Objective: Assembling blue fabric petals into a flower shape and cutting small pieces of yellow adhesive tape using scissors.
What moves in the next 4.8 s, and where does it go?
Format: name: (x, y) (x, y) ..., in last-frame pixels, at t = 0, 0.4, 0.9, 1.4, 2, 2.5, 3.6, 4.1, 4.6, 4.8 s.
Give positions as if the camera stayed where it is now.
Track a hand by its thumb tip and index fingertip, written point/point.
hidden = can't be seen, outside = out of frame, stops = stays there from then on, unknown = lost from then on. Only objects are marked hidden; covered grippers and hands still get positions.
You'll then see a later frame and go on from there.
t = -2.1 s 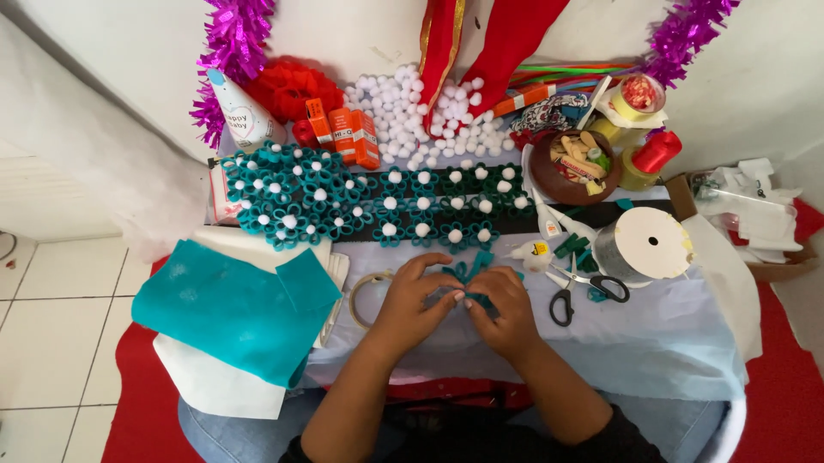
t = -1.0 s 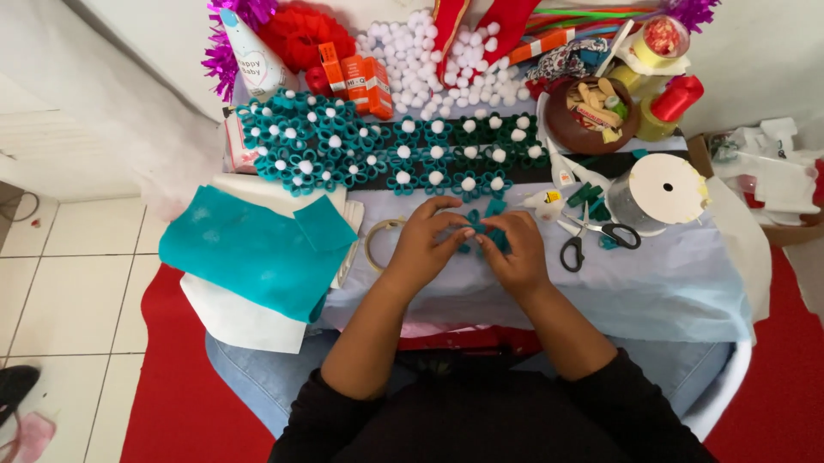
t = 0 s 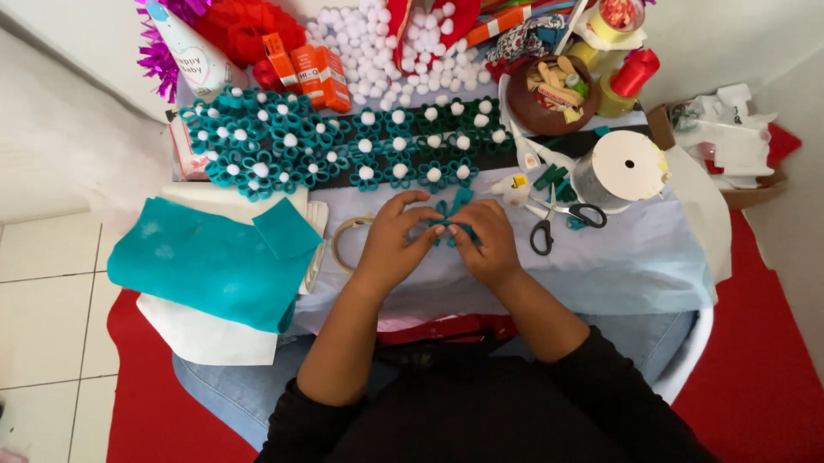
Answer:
left hand: (442, 225)/(440, 218) (410, 203)/(413, 200) (426, 217)/(435, 214) (426, 220)/(436, 221) (432, 221)/(436, 222) (441, 235)/(442, 233) (441, 238)/(440, 240) (436, 238)/(439, 239) (439, 228)/(441, 225) (441, 227)/(440, 224)
right hand: (449, 225)/(448, 221) (439, 226)/(439, 224) (441, 226)/(443, 216) (441, 230)/(443, 221) (454, 221)/(455, 222) (451, 234)/(456, 240) (442, 240)/(448, 245) (439, 242)/(454, 241) (446, 231)/(447, 226) (448, 227)/(449, 226)

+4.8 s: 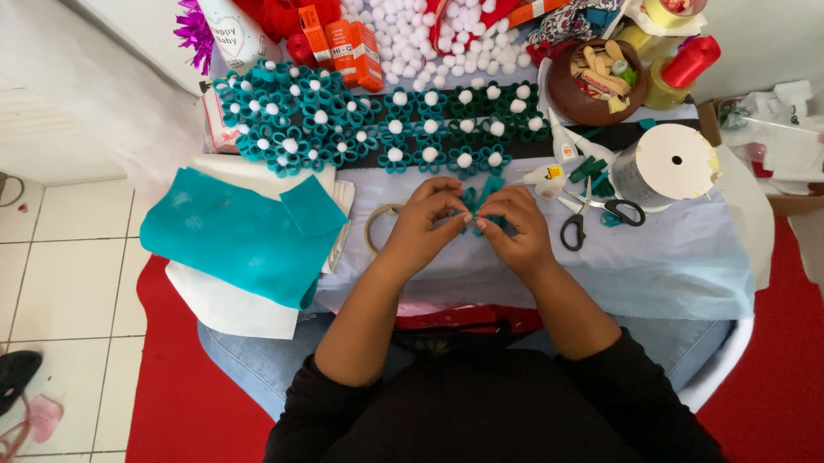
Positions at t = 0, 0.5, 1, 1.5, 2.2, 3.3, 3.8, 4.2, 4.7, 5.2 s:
left hand: (469, 215)/(468, 211) (472, 218)/(473, 209) (469, 216)/(476, 210) (473, 216)/(473, 210) (472, 226)/(476, 221) (469, 217)/(471, 212) (473, 222)/(471, 201) (468, 216)/(470, 207) (450, 196)/(456, 182) (460, 208)/(469, 192)

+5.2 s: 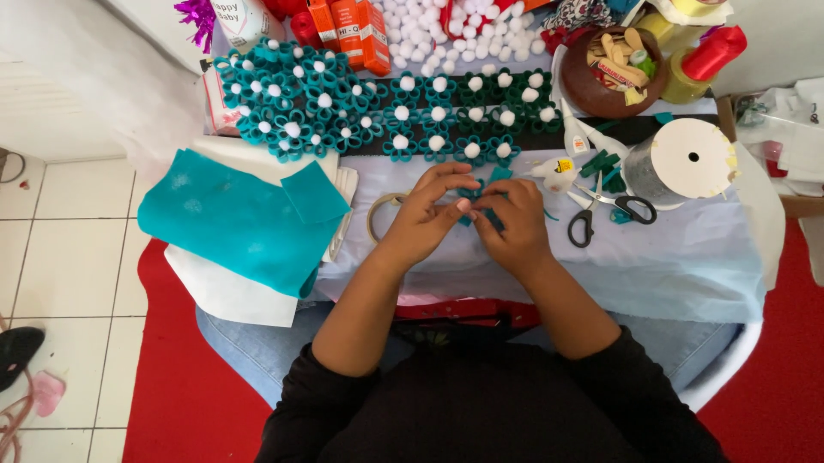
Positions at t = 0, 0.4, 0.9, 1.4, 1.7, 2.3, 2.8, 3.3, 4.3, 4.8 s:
right hand: (471, 208)/(476, 207) (489, 202)/(489, 208) (490, 204)/(488, 175) (502, 197)/(521, 186) (479, 218)/(487, 211) (488, 212)/(503, 203) (486, 211)/(503, 201) (478, 214)/(506, 188) stops

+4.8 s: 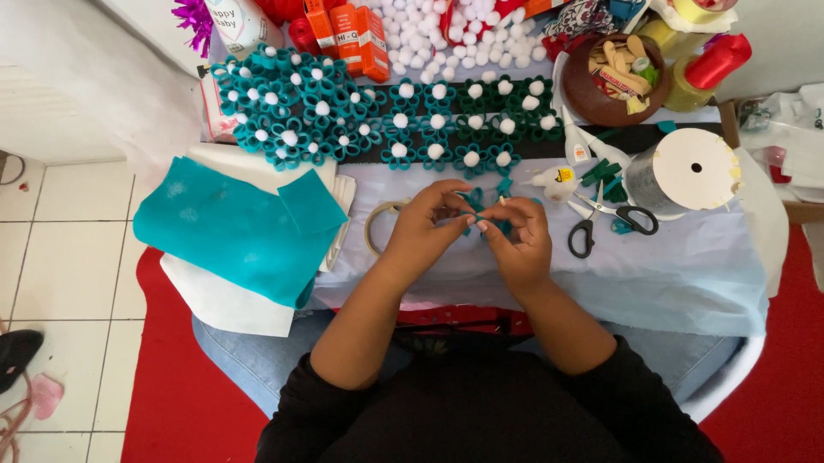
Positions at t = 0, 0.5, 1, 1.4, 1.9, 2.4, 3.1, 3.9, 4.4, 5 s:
right hand: (481, 222)/(505, 204) (480, 222)/(482, 224) (473, 225)/(490, 211) (472, 226)/(495, 207) (479, 221)/(495, 206) (474, 224)/(476, 222) stops

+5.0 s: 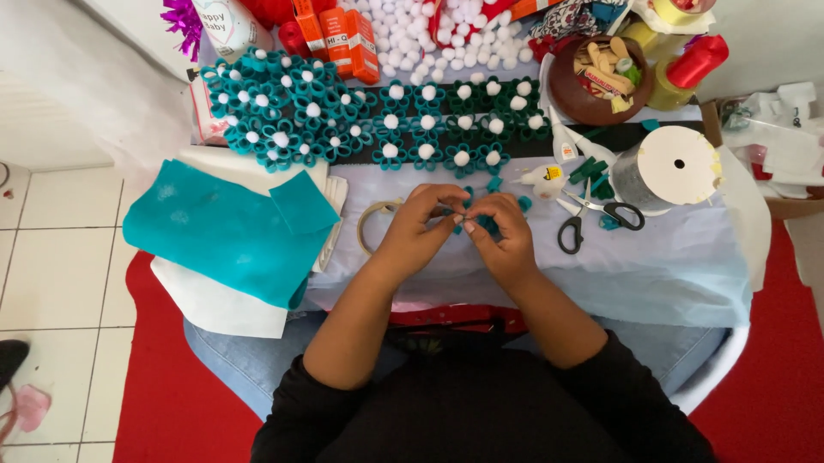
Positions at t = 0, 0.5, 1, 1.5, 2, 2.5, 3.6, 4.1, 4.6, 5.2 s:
small teal felt petal strip: (465, 217) (466, 218) (469, 221) (477, 227) (468, 210) (464, 202) (476, 217) (476, 217) (482, 208) (497, 188)
left hand: (458, 215)/(465, 194) (459, 217)/(471, 199) (467, 226)/(467, 192) (474, 237)/(476, 223) (466, 216)/(465, 191) (442, 198)/(454, 183) (464, 212)/(467, 219) (454, 203)/(462, 202) stops
right hand: (466, 218)/(468, 218) (470, 216)/(470, 218) (466, 228)/(470, 201) (474, 242)/(473, 187) (486, 220)/(487, 210) (465, 225)/(467, 217) (555, 190)/(560, 177) (483, 221)/(484, 180) (500, 205)/(509, 175) (511, 198)/(524, 186)

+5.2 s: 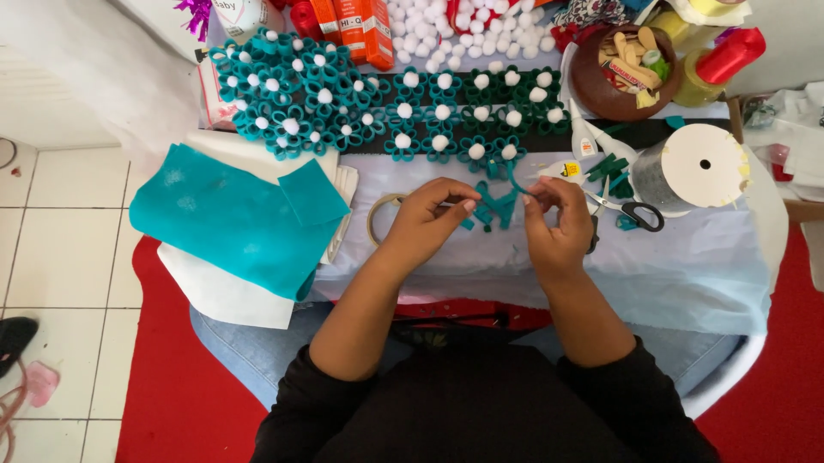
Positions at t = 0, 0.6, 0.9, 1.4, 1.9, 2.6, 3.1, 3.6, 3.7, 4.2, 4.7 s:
small teal felt petal strip: (514, 181) (487, 207) stops
left hand: (470, 200)/(477, 193) (477, 213)/(482, 197) (479, 206)/(485, 197) (474, 205)/(484, 200) (479, 213)/(484, 201) stops
right hand: (526, 192)/(541, 180) (487, 218)/(496, 204) (493, 214)/(514, 194) (484, 218)/(508, 192) (487, 216)/(503, 194) (483, 217)/(499, 197) (490, 213)/(503, 195) (485, 216)/(505, 190) (487, 215)/(504, 191) stops

